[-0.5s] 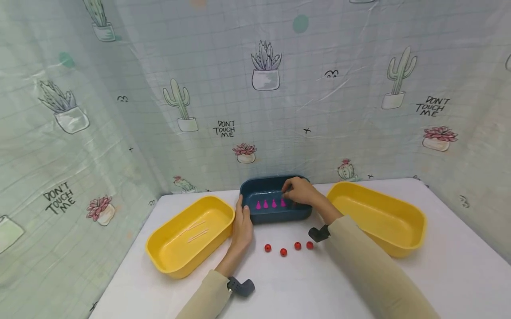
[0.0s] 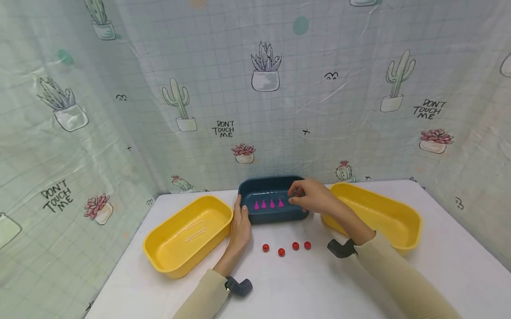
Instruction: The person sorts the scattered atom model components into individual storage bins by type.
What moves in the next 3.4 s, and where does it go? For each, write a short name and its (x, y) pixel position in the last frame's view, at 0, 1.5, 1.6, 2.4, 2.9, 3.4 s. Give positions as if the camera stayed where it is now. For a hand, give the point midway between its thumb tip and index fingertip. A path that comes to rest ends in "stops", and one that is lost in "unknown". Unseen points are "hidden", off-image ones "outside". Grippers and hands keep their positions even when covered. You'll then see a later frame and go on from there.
left hand: (241, 200) (238, 202) (238, 203) (248, 230) (259, 235) (267, 245)
right hand: (288, 200) (395, 200) (396, 200) (393, 208) (393, 203) (393, 202)

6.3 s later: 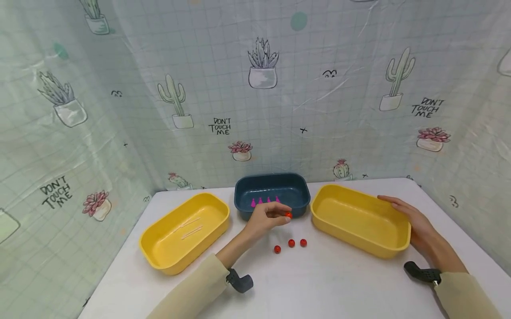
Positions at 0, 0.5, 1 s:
red atom ball: (289, 215) (307, 204) (319, 200)
left hand: (289, 215) (307, 205) (318, 200)

